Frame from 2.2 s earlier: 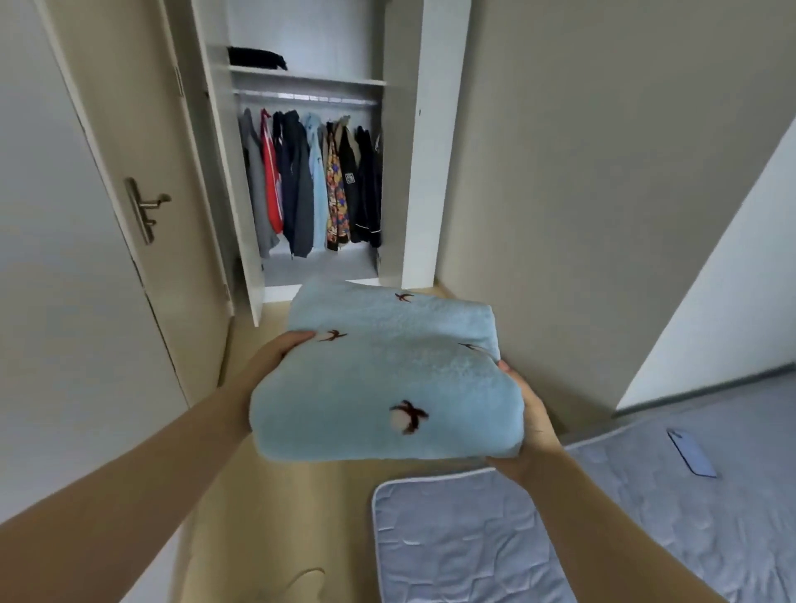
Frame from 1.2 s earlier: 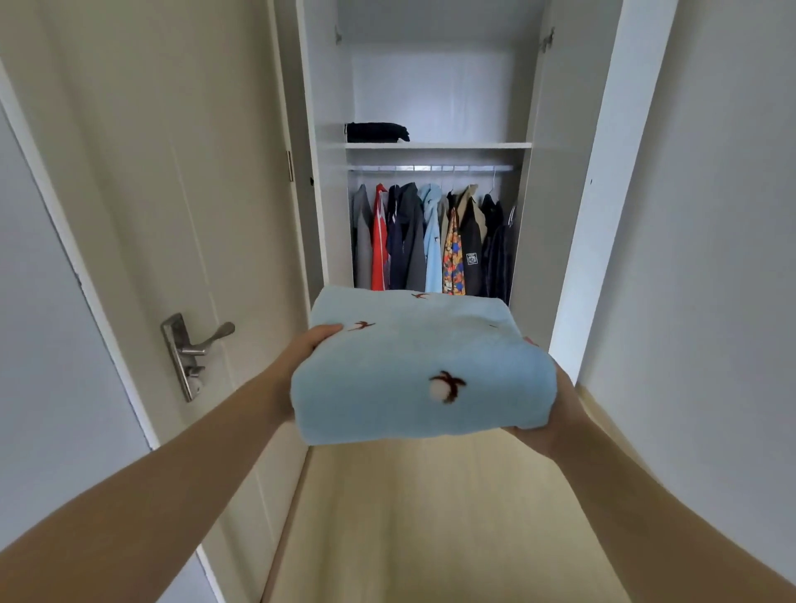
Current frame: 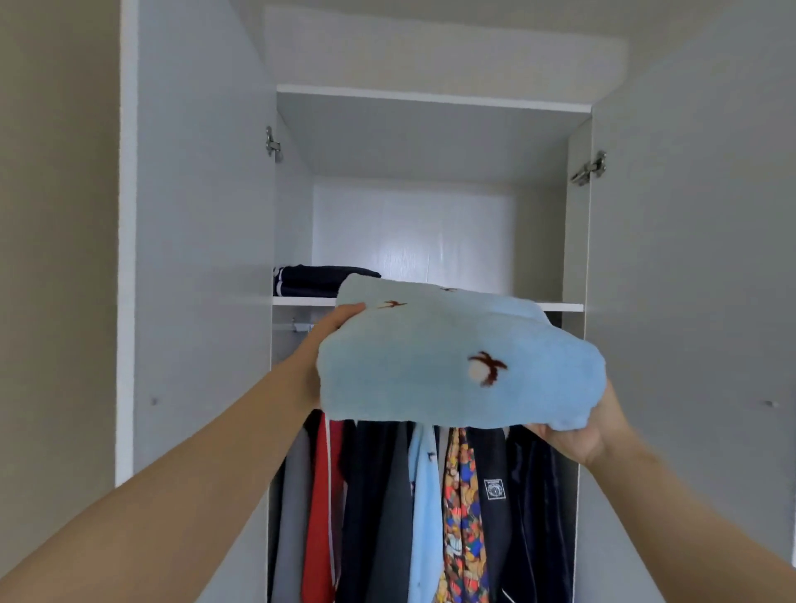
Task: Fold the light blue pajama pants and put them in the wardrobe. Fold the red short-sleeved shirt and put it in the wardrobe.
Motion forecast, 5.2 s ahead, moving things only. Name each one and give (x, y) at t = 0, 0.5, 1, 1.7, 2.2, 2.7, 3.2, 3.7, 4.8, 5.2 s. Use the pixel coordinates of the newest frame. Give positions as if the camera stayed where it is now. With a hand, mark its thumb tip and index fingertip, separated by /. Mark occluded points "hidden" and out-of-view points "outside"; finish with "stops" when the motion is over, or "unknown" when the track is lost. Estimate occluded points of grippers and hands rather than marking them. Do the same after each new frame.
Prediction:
light blue pajama pants: (458, 357) (457, 252) (433, 277) (424, 283) (421, 283) (418, 283) (419, 281) (427, 279) hidden hidden
left hand: (365, 308)/(381, 323) (404, 225)/(408, 231) (398, 257)/(400, 265) (418, 269)/(413, 273) (419, 259)/(409, 267) (420, 270)/(411, 274) (416, 270)/(413, 277) (431, 290)/(425, 278) (578, 544)/(592, 538) outside

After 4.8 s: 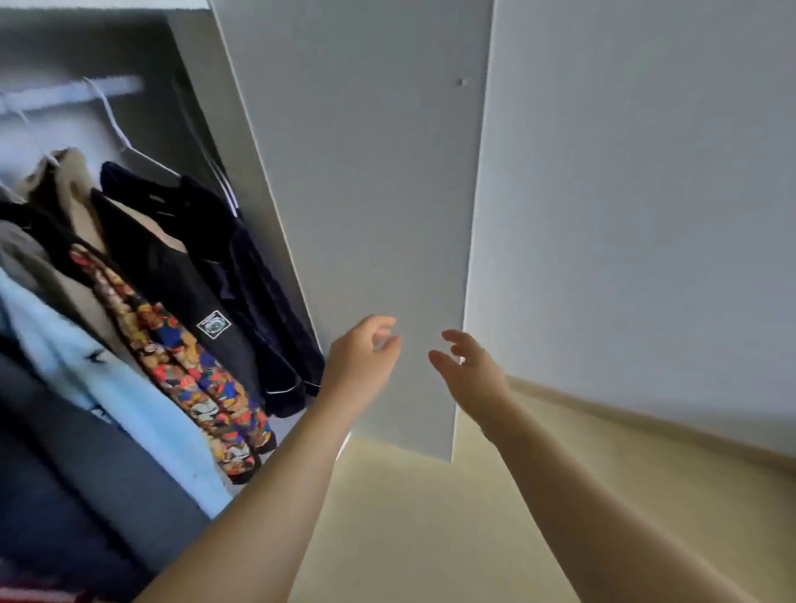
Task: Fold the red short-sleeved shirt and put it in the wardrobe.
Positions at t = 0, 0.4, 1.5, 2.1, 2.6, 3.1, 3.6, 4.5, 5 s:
left hand: (394, 333)/(397, 316) outside unknown
right hand: (431, 348)/(440, 329) outside unknown

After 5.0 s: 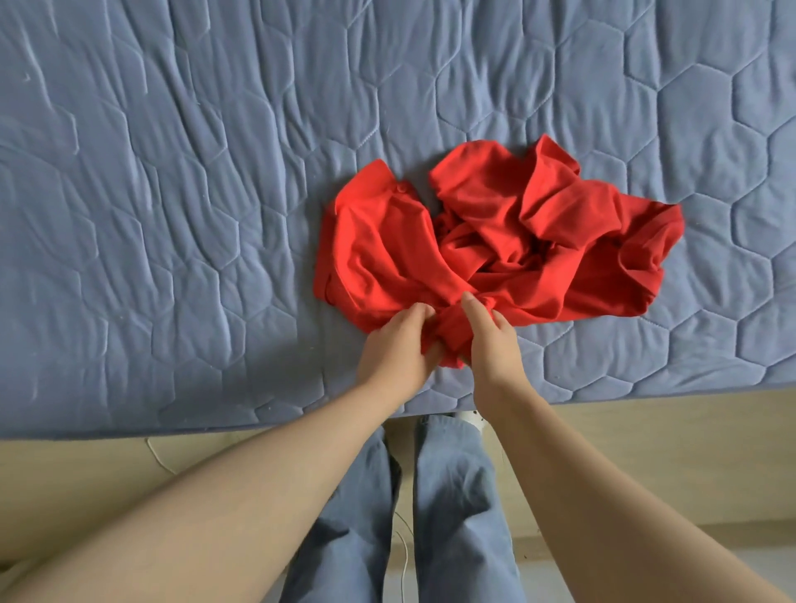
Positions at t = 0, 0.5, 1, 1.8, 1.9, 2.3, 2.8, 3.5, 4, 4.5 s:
red short-sleeved polo shirt: (485, 249) (485, 258) (477, 273) hidden hidden hidden hidden hidden hidden hidden
left hand: (437, 335)/(433, 311) (373, 285)/(356, 285) (360, 328)/(360, 287) unknown
right hand: (460, 295)/(454, 309) (471, 345)/(478, 352) (458, 345)/(503, 278) unknown

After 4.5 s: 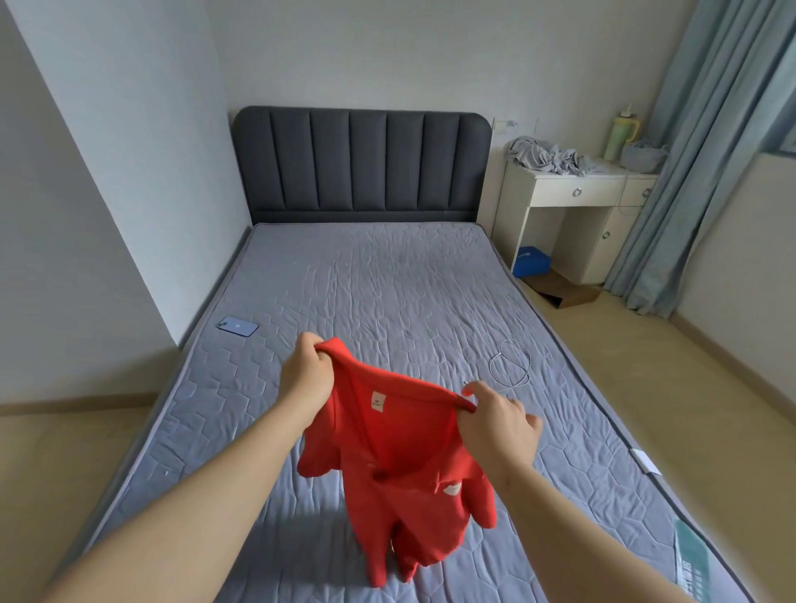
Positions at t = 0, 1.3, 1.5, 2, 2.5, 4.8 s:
red short-sleeved polo shirt: (400, 466) (410, 448) (406, 471) (402, 481) (393, 491) (398, 508)
left hand: (314, 354)/(323, 348) (308, 320)/(298, 353) (339, 350)/(332, 371) (355, 389)/(352, 389) (403, 536)/(400, 489) outside
right hand: (473, 412)/(462, 394) (536, 356)/(535, 373) (522, 382)/(518, 401) (456, 402)/(455, 406) (439, 535)/(458, 514) outside

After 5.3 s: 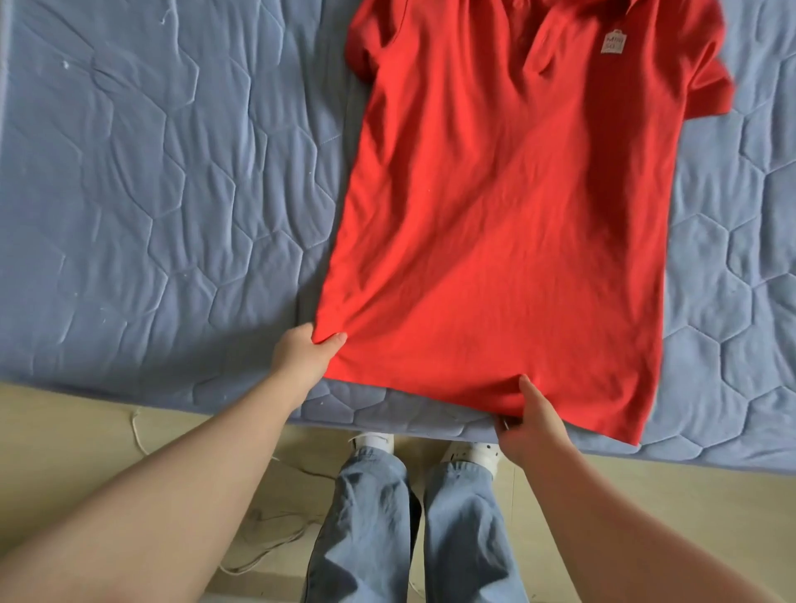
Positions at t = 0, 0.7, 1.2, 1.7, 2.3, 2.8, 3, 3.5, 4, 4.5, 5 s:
red short-sleeved polo shirt: (512, 199) (498, 230) (501, 231) (500, 239) (484, 201) (501, 188) (503, 184) (507, 181) (493, 207) (490, 197) (491, 217)
left hand: (342, 330)/(333, 336) (348, 386)/(336, 377) (349, 377)/(322, 375) (334, 218)/(337, 248) (375, 67)/(385, 67) (293, 33)/(361, 58) (343, 39)/(353, 26) outside (349, 68)/(327, 77) (337, 78)/(349, 79) (319, 71)/(320, 78)
right hand: (511, 370)/(510, 384) (552, 408)/(550, 414) (616, 456)/(628, 464) (499, 242)/(505, 244) (468, 176)/(487, 186) (480, 160)/(482, 182) (485, 159)/(486, 179) (486, 156)/(484, 183) (481, 161)/(489, 186) stops

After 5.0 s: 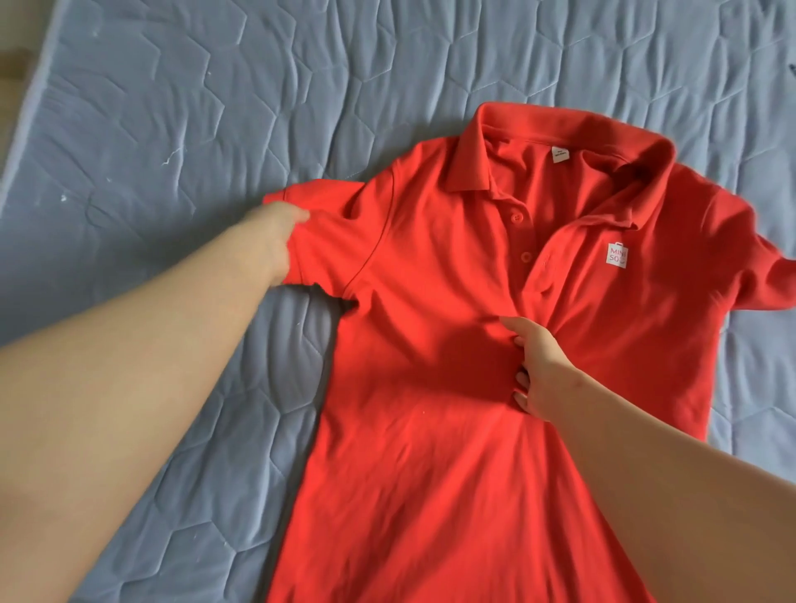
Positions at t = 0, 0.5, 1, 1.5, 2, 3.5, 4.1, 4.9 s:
red short-sleeved polo shirt: (507, 392) (534, 396) (519, 391) (538, 395) (514, 392) (570, 412) (517, 405) (505, 408)
left hand: (317, 220)/(320, 223) (516, 297)/(506, 228) (621, 368)/(625, 293) (620, 370)/(626, 294) (633, 313)/(615, 287) (668, 251)/(691, 252) (601, 316)/(630, 300) (679, 284)/(694, 276)
right hand: (495, 316)/(503, 333) (746, 343)/(731, 339) (714, 284)/(728, 278) outside (708, 309)/(726, 298) (795, 286)/outside (670, 376)/(693, 371) (651, 492)/(640, 446)

